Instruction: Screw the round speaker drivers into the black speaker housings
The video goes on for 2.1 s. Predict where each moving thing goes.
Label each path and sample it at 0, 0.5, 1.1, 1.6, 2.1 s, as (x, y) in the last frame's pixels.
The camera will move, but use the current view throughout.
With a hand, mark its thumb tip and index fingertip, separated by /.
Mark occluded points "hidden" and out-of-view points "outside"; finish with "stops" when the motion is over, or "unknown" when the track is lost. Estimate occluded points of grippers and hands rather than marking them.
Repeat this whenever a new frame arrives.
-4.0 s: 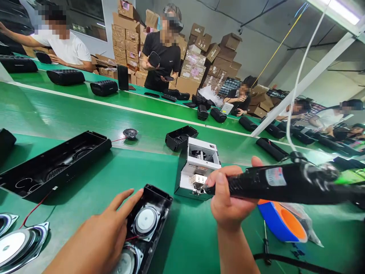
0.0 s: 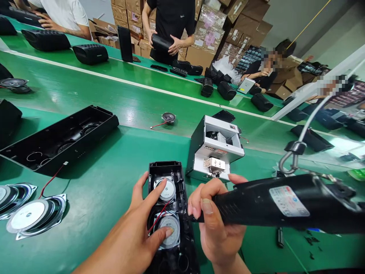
black electric screwdriver: (271, 204) (311, 188) outside (330, 227) (279, 267)
black speaker housing: (169, 217) (164, 205) (168, 201) (172, 211) (172, 218)
left hand: (159, 222)/(163, 182) (158, 210)/(162, 180) (159, 205)/(161, 177) (160, 214)/(164, 182) (162, 216)/(167, 184)

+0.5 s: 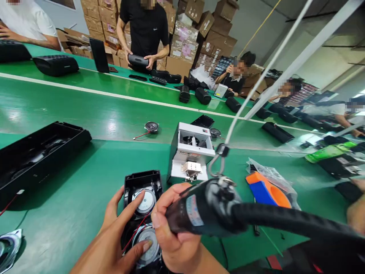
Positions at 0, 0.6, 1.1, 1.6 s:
black electric screwdriver: (248, 182) (282, 157) (258, 214) (234, 258)
black speaker housing: (144, 219) (149, 215) (152, 224) (153, 231)
left hand: (137, 226)/(141, 192) (139, 221)/(141, 190) (140, 230)/(144, 195) (143, 232)/(147, 196)

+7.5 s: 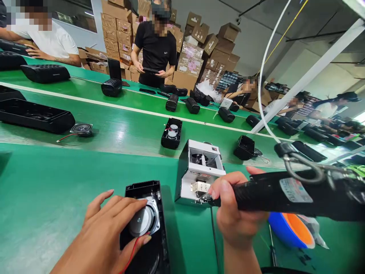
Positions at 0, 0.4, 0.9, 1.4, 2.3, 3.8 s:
black electric screwdriver: (285, 193) (247, 180) (204, 158) (191, 159) (178, 165) (210, 230)
black speaker housing: (146, 228) (144, 221) (142, 209) (140, 208) (150, 213) (145, 231)
round silver speaker driver: (143, 219) (146, 220) (147, 216) (148, 216) (150, 214) (156, 220)
left hand: (141, 227)/(146, 208) (135, 231)/(151, 209) (136, 222)/(152, 206) (133, 223)/(151, 204) (134, 223)/(152, 208) (140, 233)/(159, 207)
right hand: (222, 180)/(245, 171) (209, 174)/(230, 158) (167, 164)/(183, 146) (158, 168)/(173, 151) (150, 178)/(161, 169) (185, 222)/(188, 240)

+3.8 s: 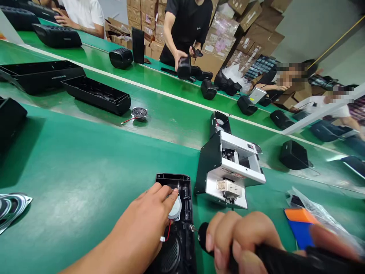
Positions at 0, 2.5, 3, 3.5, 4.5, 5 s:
black electric screwdriver: (282, 260) hidden outside outside outside (344, 210)
black speaker housing: (174, 225) (196, 272) (196, 272) (196, 272) hidden hidden

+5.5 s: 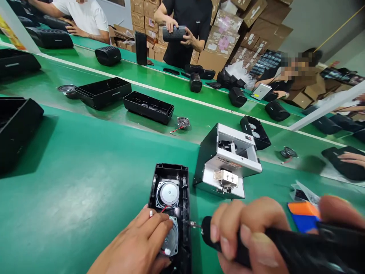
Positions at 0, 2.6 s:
black electric screwdriver: (291, 250) outside
black speaker housing: (171, 217) (180, 218)
round silver speaker driver: (168, 236) (180, 234)
left hand: (150, 248)/(172, 224) (152, 229)/(172, 215)
right hand: (248, 216)/(284, 202) (290, 184)/outside

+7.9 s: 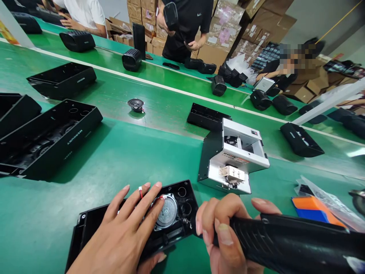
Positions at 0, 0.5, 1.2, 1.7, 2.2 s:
black electric screwdriver: (285, 244) (288, 263) hidden outside outside
black speaker housing: (136, 231) (136, 234) (165, 220) (179, 230) (173, 240)
round silver speaker driver: hidden hidden hidden (175, 266) (168, 273)
round silver speaker driver: (165, 211) (168, 214) (169, 215) (176, 216) (171, 217)
left hand: (146, 237)/(166, 202) (162, 244)/(165, 200) (142, 185)/(158, 167) (157, 213)/(166, 183) (156, 222)/(166, 183)
right hand: (225, 223)/(256, 203) (194, 228)/(221, 218) (313, 181)/outside (319, 215)/outside (244, 265)/outside

